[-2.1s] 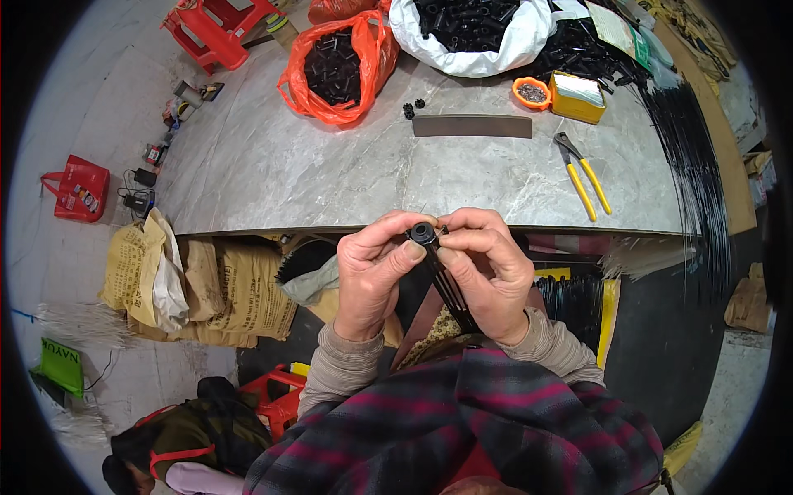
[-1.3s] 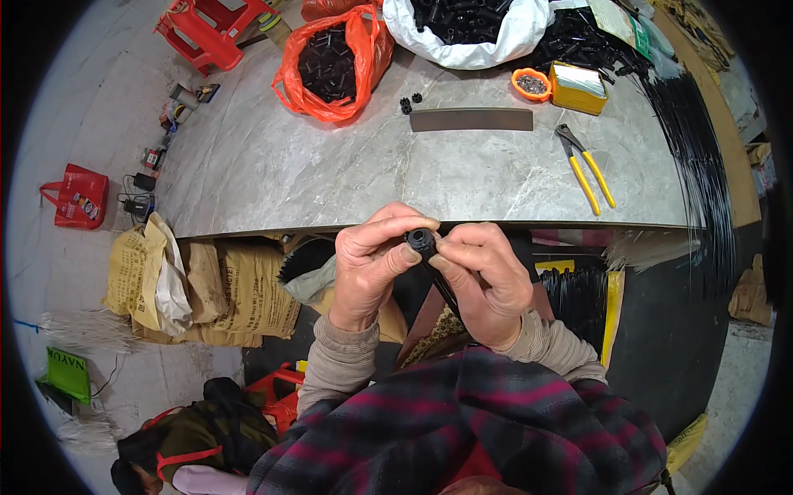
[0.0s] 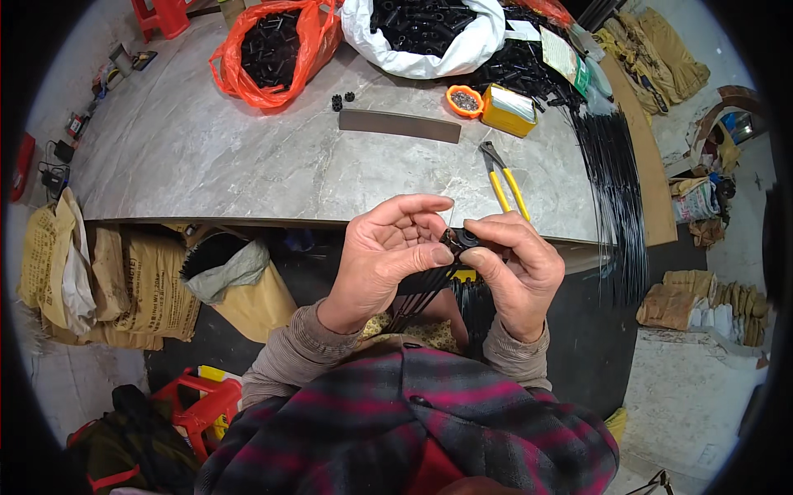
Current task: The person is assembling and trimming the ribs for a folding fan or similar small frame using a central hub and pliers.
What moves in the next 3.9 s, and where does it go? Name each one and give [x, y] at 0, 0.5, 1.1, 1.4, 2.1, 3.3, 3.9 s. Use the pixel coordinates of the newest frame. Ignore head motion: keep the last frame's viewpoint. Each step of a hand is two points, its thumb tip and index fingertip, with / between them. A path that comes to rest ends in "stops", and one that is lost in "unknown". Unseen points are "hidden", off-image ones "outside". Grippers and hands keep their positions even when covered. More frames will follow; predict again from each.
black rib bundle with round hub: [428, 287] [427, 289] [435, 287] [436, 290] [433, 288] [362, 292] [305, 247]
left hand: [446, 255]/[441, 195] [455, 257]/[456, 222] [462, 261]/[459, 233] [468, 266]/[464, 235] [461, 263]/[465, 233] [342, 240]/[326, 204] [304, 258]/[291, 222]
right hand: [461, 255]/[472, 223] [468, 257]/[477, 228] [471, 267]/[482, 230] [477, 267]/[483, 229] [474, 268]/[480, 240] [341, 260]/[381, 219] [321, 272]/[326, 248]

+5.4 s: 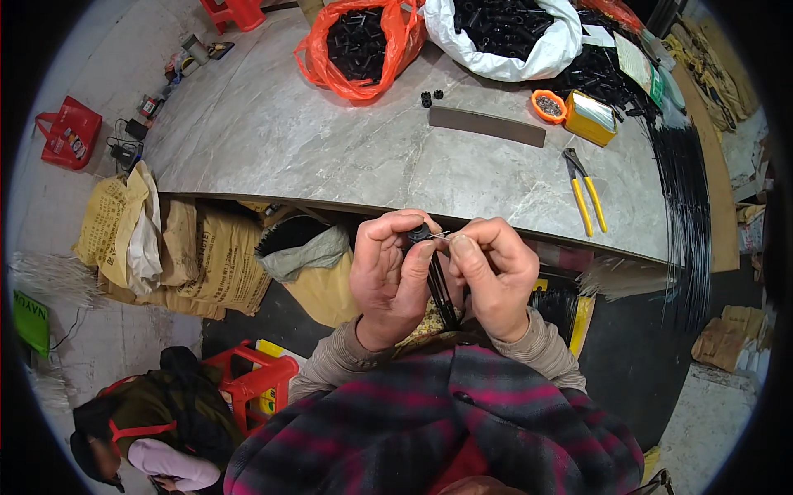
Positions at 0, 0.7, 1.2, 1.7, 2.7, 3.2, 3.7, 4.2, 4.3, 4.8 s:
black rib bundle with round hub: [437, 280] [455, 262] [450, 283] [450, 291] [441, 294] [438, 288] [442, 290] [459, 297] [454, 288] [459, 294]
yellow-handled pliers: [582, 186] [579, 179] [546, 248] [530, 263] [517, 251] [514, 247] [507, 266] [522, 287] [512, 273] [520, 284]
left hand: [427, 246]/[412, 219] [450, 236]/[446, 203] [456, 253]/[447, 220] [459, 258]/[450, 223] [456, 255]/[444, 222] [444, 250]/[433, 221] [454, 262]/[443, 231] [465, 274]/[461, 244] [463, 267]/[457, 236] [468, 269]/[462, 237]
right hand: [456, 241]/[454, 246] [573, 193]/[593, 192] [549, 268]/[533, 251] [533, 291]/[519, 252] [525, 278]/[523, 238] [526, 262]/[532, 217] [513, 314]/[515, 278] [520, 335]/[529, 305] [516, 320]/[518, 288] [520, 337]/[531, 315]

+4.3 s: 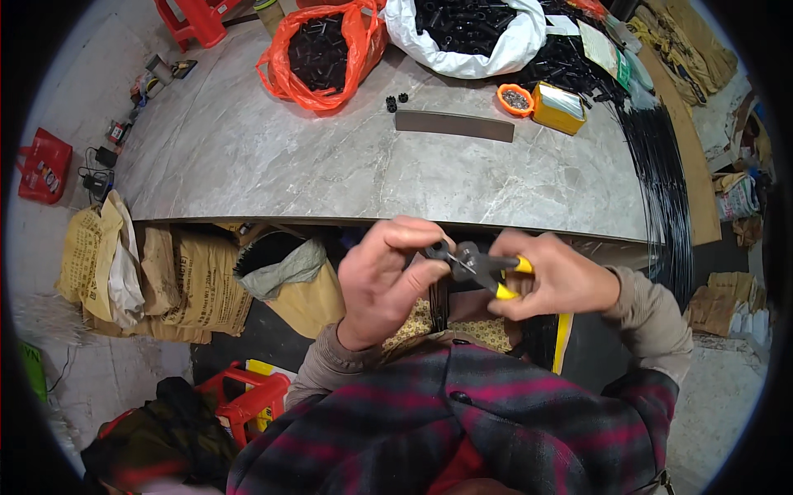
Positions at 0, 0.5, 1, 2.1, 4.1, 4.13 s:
yellow-handled pliers: [496, 271] [504, 282] [500, 259] [515, 294] [498, 252] [498, 252]
left hand: [445, 272]/[436, 242] [451, 274]/[442, 242] [438, 254]/[429, 224] [458, 273]/[456, 245] [452, 259]/[438, 225] [451, 258]/[438, 225]
right hand: [504, 317]/[503, 285] [510, 334]/[518, 310] [519, 293]/[514, 230] [529, 331]/[505, 315] [525, 265]/[508, 216] [524, 265]/[508, 217]

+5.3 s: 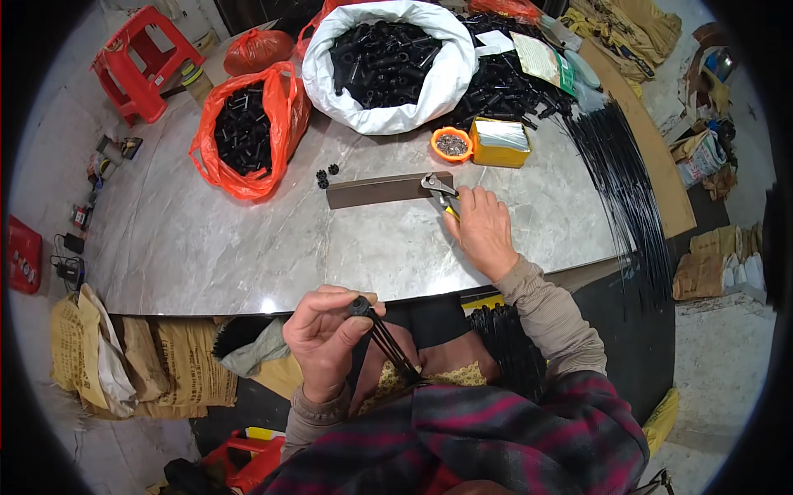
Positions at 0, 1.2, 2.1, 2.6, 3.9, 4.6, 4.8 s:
black rib bundle with round hub: [388, 343] [378, 347] [388, 386] [377, 384] [371, 381] stops
left hand: [368, 321]/[352, 296] [365, 321]/[350, 297] [381, 356]/[364, 330] [366, 351]/[350, 325] [359, 353]/[340, 325] [361, 356]/[341, 329] [359, 360]/[343, 333]
right hand: [451, 216]/[463, 193] [447, 156]/[446, 154] [421, 320]/[432, 307] [402, 316]/[401, 303] [371, 342]/[374, 330] [366, 347]/[370, 335] [362, 355]/[369, 322]

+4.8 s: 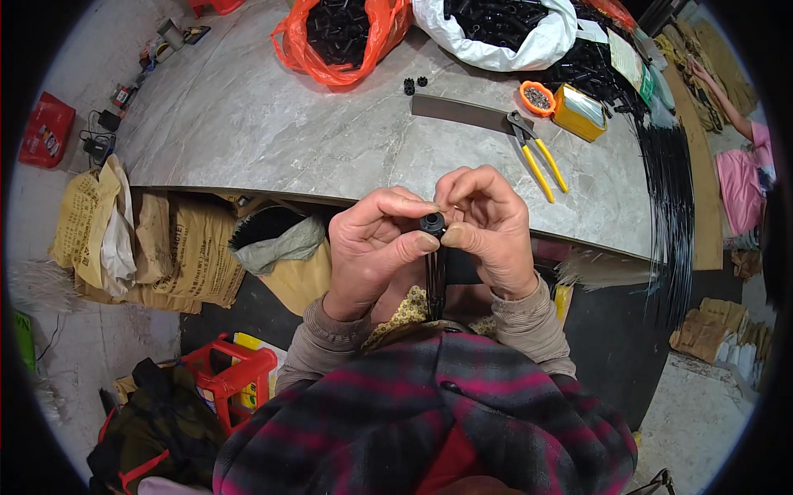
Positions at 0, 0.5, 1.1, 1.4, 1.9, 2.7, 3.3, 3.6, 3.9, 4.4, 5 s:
black rib bundle with round hub: [435, 275] [446, 284] [445, 287] [443, 275] [419, 251] [420, 253] [419, 256] [422, 261] stops
yellow-handled pliers: [534, 151] [534, 151] [534, 151] [534, 151] [531, 145] [490, 238] [490, 237] [492, 242] [499, 244] [504, 242] [507, 237]
left hand: [432, 244]/[427, 209] [408, 232]/[398, 198] [392, 222]/[384, 196] [397, 217]/[393, 188] [407, 206]/[407, 180] [417, 210]/[413, 182] [423, 215]/[419, 187] [427, 220]/[423, 192] [431, 225]/[427, 195] [435, 231]/[429, 198] [439, 225]/[432, 195]
right hand: [444, 234]/[457, 204] [417, 231]/[424, 198] [404, 225]/[409, 193] [421, 221]/[421, 182] [519, 164]/[543, 142] [490, 265]/[488, 248] [489, 265]/[484, 256] [496, 269]/[483, 258] [502, 274]/[488, 262] [506, 273]/[499, 265] [504, 264]/[510, 258]

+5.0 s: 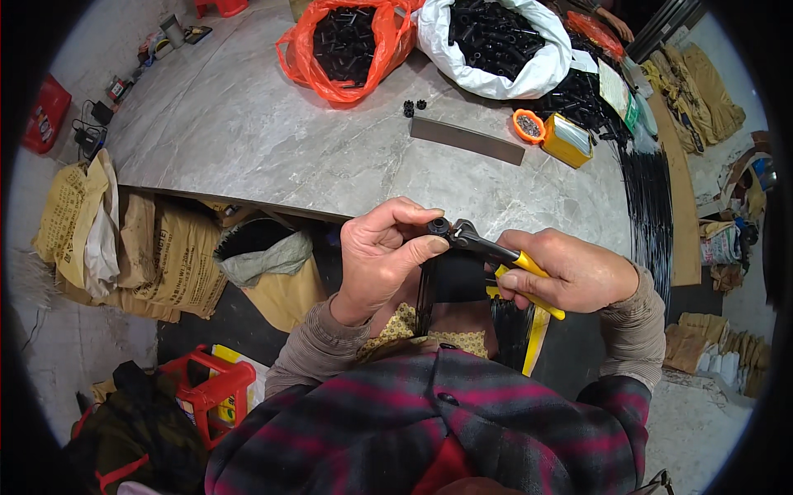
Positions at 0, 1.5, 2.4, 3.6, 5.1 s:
black rib bundle with round hub: [426, 282] [441, 292] [400, 269] [384, 275] [376, 267]
yellow-handled pliers: [507, 257] [496, 265] [568, 228] stops
left hand: [443, 245]/[438, 216] [430, 258]/[427, 224] [435, 320]/[434, 314] [425, 319]/[422, 314] [419, 313]/[413, 309]
right hand: [503, 281]/[507, 276] [500, 291]/[502, 280] [574, 211]/[581, 202] unknown

